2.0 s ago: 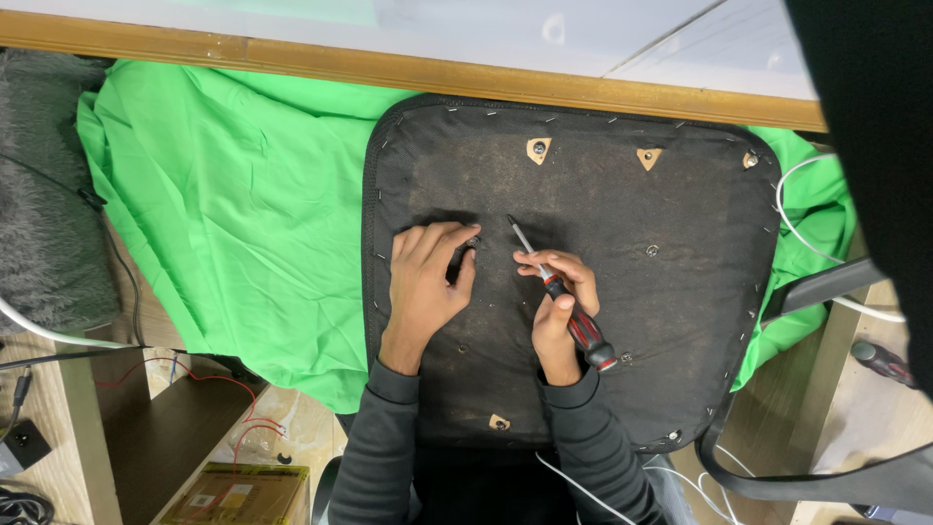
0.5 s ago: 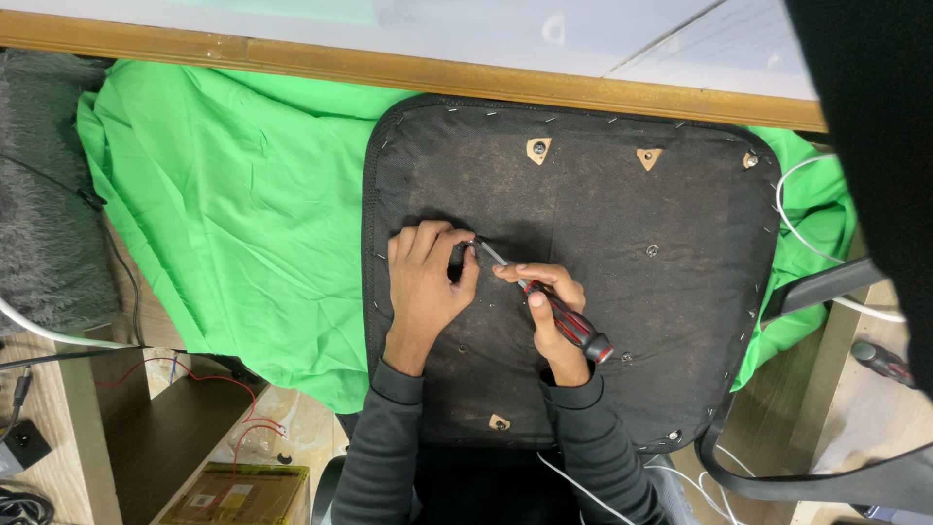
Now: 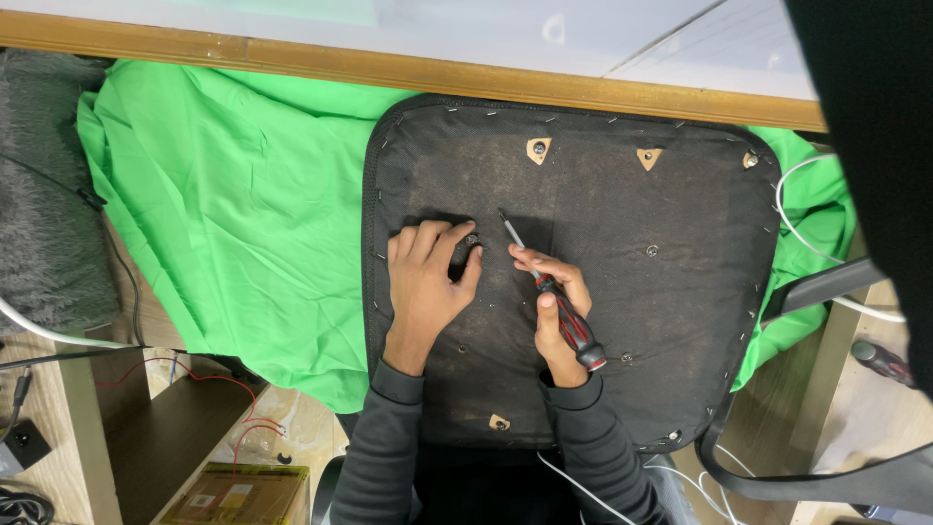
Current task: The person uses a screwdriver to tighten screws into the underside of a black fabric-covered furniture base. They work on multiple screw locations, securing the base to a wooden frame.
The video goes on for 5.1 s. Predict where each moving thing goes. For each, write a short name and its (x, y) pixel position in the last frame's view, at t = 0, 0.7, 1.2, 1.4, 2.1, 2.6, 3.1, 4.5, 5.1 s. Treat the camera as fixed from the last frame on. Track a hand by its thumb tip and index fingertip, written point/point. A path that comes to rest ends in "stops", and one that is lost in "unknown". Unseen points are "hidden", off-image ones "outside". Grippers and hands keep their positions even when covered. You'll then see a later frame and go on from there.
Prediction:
small black screw: (501, 213) (485, 229) (474, 239) stops
left hand: (477, 247)/(470, 226) (454, 229)/(454, 227) (439, 243)/(453, 224) (462, 248)/(467, 237) stops
right hand: (544, 295)/(531, 265) (543, 298)/(525, 268) (554, 312)/(527, 271) (553, 311)/(525, 268) (553, 311)/(528, 273) (546, 308)/(521, 273) (544, 306)/(517, 275) (531, 306)/(521, 273) (517, 287)/(547, 256)

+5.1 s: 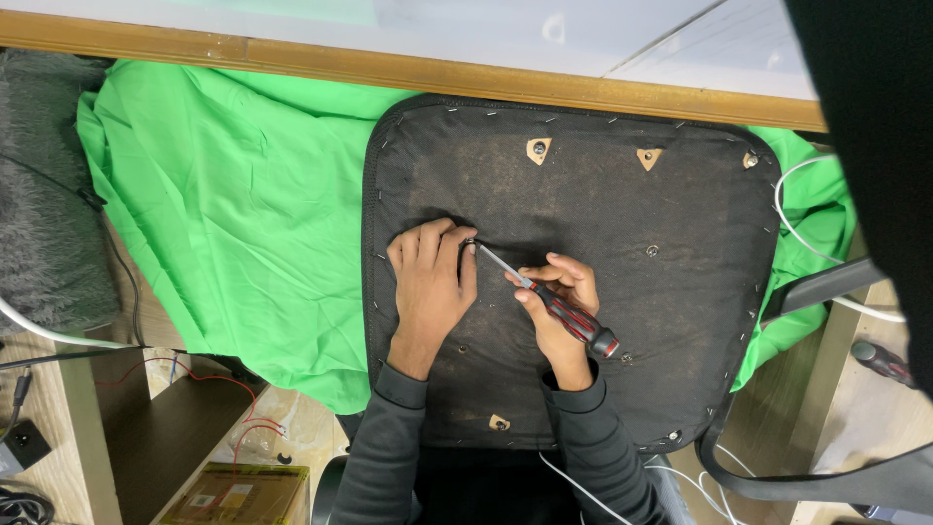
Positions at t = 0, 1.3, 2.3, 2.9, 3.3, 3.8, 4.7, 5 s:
small black screw: (472, 241) (471, 241) (475, 243) (475, 239) (475, 239) (486, 215) (475, 240) (475, 240)
right hand: (518, 287)/(547, 256) (543, 304)/(548, 264) (544, 296)/(553, 272) (524, 291)/(545, 281) (516, 297)/(541, 279) (523, 287)/(539, 272) (526, 298)/(546, 270) (518, 299)/(541, 273)

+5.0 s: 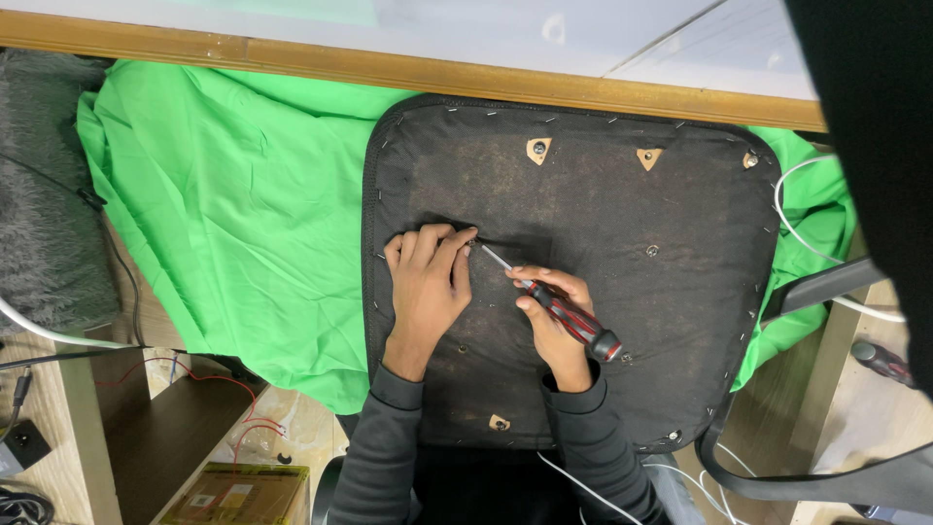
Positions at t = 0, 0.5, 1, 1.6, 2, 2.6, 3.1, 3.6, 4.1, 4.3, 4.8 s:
red and black screwdriver: (561, 311) (555, 315) (557, 316) (557, 319) (565, 316) (580, 303) (583, 299) (584, 273) (601, 225) (609, 210) (615, 214)
small black screw: (475, 241) (472, 241) (474, 242) (472, 242) (479, 239) (508, 238) (497, 235) (486, 232) hidden hidden hidden
left hand: (465, 249)/(471, 230) (470, 250)/(469, 226) (472, 248)/(471, 231) (475, 253)/(470, 227) (475, 253)/(470, 228) (476, 251)/(480, 233) (500, 275)/(500, 258) (471, 250)/(486, 237) (525, 218)/(520, 210) (533, 194)/(528, 157) (538, 171)/(534, 132)
right hand: (518, 300)/(541, 273) (515, 311)/(536, 281) (514, 313)/(533, 283) (516, 316)/(530, 289) (529, 314)/(542, 288) (549, 286)/(564, 272) (558, 289)/(570, 266) (561, 259)/(583, 242) (583, 210)/(601, 182) (590, 199)/(606, 166) (593, 202)/(609, 166)

